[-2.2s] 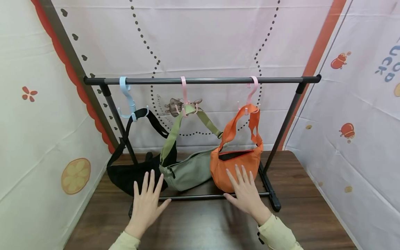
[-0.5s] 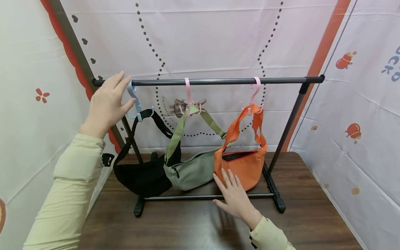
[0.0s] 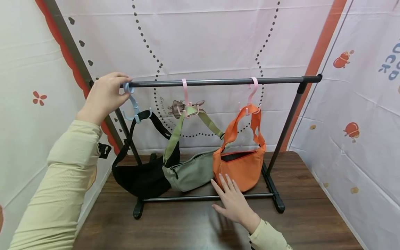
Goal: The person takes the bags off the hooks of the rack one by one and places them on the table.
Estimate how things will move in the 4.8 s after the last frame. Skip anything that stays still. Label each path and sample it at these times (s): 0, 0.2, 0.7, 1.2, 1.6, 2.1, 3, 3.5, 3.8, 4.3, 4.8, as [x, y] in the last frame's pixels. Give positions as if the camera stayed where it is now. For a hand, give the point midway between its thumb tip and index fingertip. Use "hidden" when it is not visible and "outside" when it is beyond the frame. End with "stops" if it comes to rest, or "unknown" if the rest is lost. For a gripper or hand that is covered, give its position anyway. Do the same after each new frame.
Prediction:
black shoulder bag: [144, 179] [144, 179] [144, 179] [144, 179] [144, 179] [134, 176] [137, 173] [139, 174] [138, 176] [141, 181] [135, 190]
left hand: [126, 86] [125, 86] [124, 85] [125, 86] [124, 86] [124, 86] [125, 85] [125, 85] [125, 85] [109, 81] [103, 160]
right hand: [209, 194] [206, 195] [190, 188] [158, 138] [153, 115] [149, 111] [143, 101] [130, 101] [125, 104] [125, 104] [121, 97]

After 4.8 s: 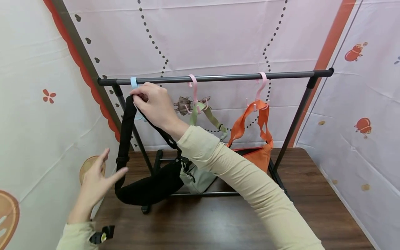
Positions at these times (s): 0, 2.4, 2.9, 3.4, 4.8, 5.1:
black shoulder bag: [152, 187] [140, 225] [144, 212] [154, 213] [155, 216] [157, 215]
left hand: [112, 157] [101, 226] [105, 219] [117, 217] [117, 214] [119, 212]
right hand: [130, 94] [166, 157] [204, 186] [195, 203] [185, 213] [182, 214]

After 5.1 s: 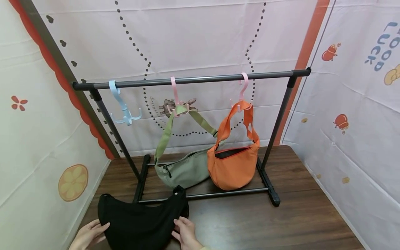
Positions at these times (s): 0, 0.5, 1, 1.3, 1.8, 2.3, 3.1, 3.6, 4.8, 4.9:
left hand: [103, 223] [105, 223] [103, 223] [100, 194] [140, 131] [166, 98] [170, 86] [172, 83] stops
right hand: [170, 220] [169, 223] [172, 224] [177, 215] [184, 210] [189, 209] [189, 212] [188, 210] [189, 118] [189, 113]

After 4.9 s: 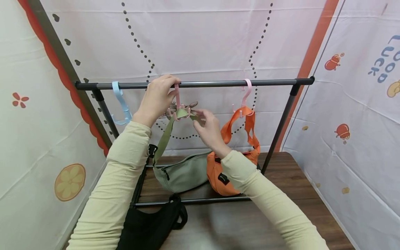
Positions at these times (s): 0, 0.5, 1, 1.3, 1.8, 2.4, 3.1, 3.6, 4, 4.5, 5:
green shoulder bag: [182, 174] [183, 174] [185, 173] [186, 172] [185, 172] [184, 173] [181, 175] [180, 175] [179, 179] [173, 192] [177, 209]
left hand: [176, 85] [176, 85] [177, 86] [177, 85] [177, 85] [177, 85] [176, 85] [157, 92] [147, 163] [143, 203] [142, 216]
right hand: [191, 116] [187, 114] [190, 106] [185, 101] [181, 97] [178, 100] [167, 110] [171, 106] [173, 95] [164, 99] [172, 100]

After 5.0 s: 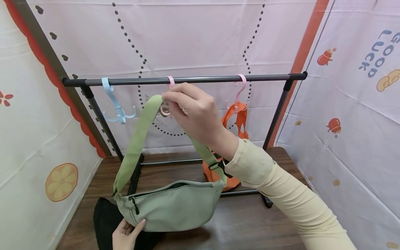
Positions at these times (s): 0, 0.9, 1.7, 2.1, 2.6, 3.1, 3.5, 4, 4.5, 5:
green shoulder bag: [172, 207] [164, 220] [156, 205] [159, 203] [165, 204] [170, 205] [177, 206] [186, 215] [191, 214] [194, 216]
left hand: [137, 215] [128, 224] [116, 218] [122, 216] [128, 217] [130, 219] [140, 220] [152, 225] [160, 222] [163, 222]
right hand: [164, 97] [188, 137] [217, 159] [221, 180] [209, 198] [210, 200] [216, 199] [219, 210] [222, 213] [222, 218]

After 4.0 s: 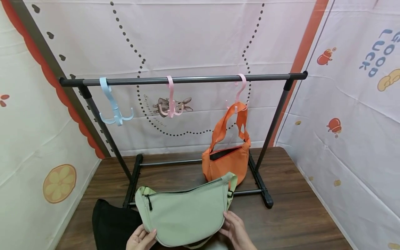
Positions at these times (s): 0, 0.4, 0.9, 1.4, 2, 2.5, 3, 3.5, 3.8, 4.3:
green shoulder bag: [186, 216] [191, 215] [193, 217] stops
left hand: [152, 226] [159, 223] [162, 224] [163, 227] [163, 227] unknown
right hand: [219, 211] [221, 214] [222, 219] [223, 216] [227, 214] [236, 216] [240, 212] [239, 222] stops

